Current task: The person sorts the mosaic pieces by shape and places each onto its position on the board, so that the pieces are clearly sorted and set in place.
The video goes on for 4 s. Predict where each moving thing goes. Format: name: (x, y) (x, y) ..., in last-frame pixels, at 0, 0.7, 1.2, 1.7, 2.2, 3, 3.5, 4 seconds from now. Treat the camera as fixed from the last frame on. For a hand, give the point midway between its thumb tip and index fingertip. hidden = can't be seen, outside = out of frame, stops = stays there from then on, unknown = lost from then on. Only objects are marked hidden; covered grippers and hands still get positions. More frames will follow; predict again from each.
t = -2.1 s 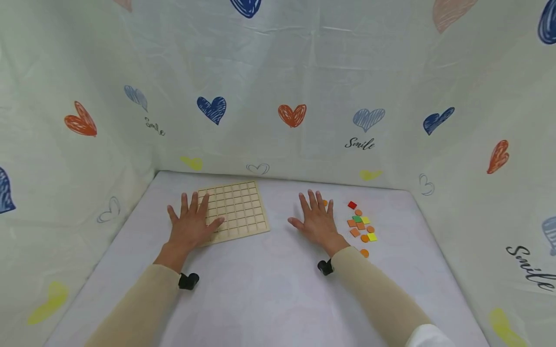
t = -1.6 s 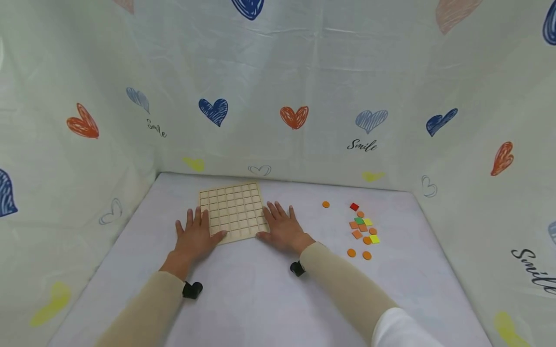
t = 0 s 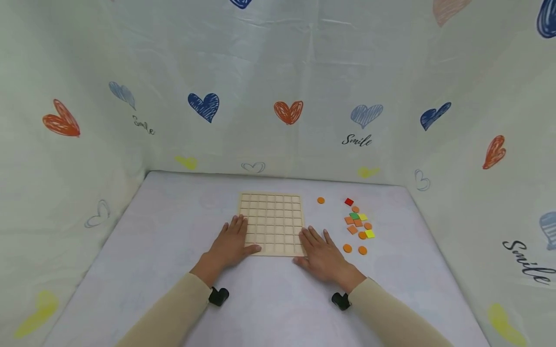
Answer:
wooden grid board: (271, 225) (277, 228) (276, 228) (278, 230) stops
left hand: (248, 234) (254, 241) (250, 242) (251, 245) (247, 241) (241, 227) stops

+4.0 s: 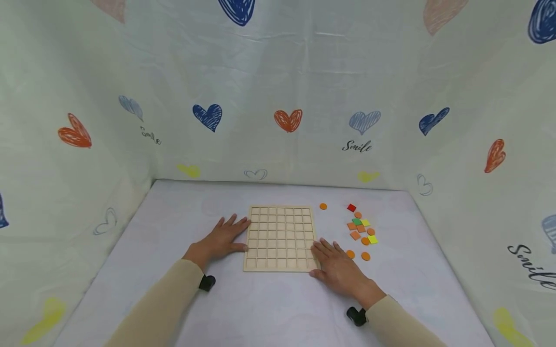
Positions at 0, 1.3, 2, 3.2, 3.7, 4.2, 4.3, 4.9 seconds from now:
right hand: (309, 263) (310, 263) (313, 256) (325, 206) stops

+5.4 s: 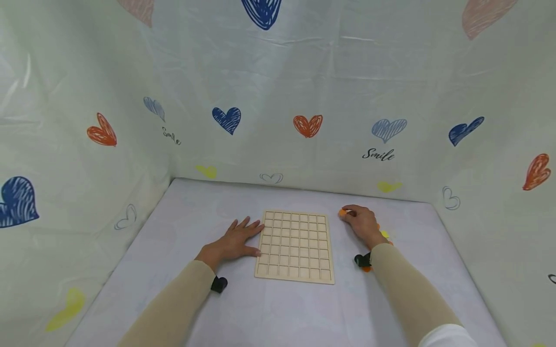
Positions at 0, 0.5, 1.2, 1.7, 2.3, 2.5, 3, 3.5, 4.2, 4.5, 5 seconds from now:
round orange mosaic piece: (342, 213) (342, 213) (321, 211) (304, 211) (296, 214) (296, 214) (294, 215) (281, 217) (271, 221) stops
right hand: (341, 213) (342, 213) (321, 212) (303, 212) (294, 214) (293, 215) (291, 216) (278, 217) (267, 221) stops

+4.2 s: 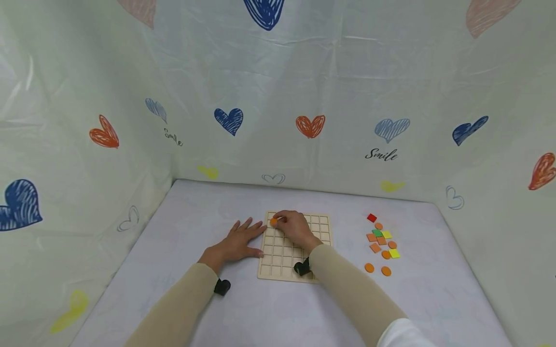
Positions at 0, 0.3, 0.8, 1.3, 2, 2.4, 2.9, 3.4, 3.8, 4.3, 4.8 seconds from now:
right hand: (270, 222) (269, 223) (269, 223) (269, 223) (269, 223) (268, 224) (270, 224) (273, 220) (276, 221) (289, 220) (304, 221)

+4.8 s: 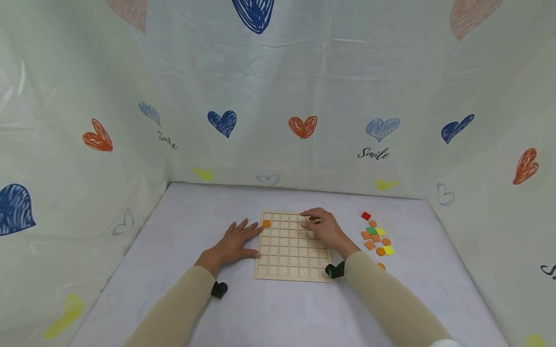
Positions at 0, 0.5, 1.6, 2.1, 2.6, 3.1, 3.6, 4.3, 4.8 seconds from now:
round orange mosaic piece: (364, 265) (364, 265) (364, 265) (364, 265) (364, 265) (364, 265) (364, 263) (359, 250) (346, 241)
right hand: (299, 220) (317, 224) (359, 244) (366, 258) (364, 267) (364, 269) (363, 267) (359, 251) (346, 243)

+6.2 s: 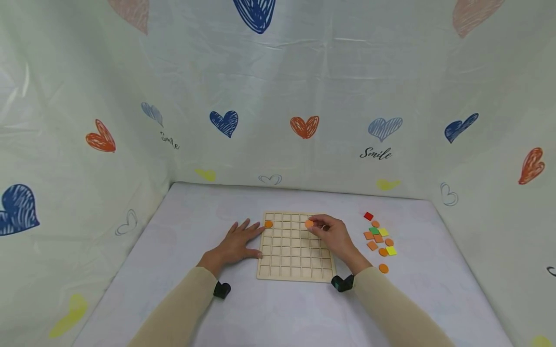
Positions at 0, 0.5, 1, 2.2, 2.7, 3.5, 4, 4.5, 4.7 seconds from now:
round orange mosaic piece: (309, 224) (298, 220) (288, 216) (280, 220) (278, 224) stops
right hand: (307, 225) (295, 221) (284, 217) (277, 221) stops

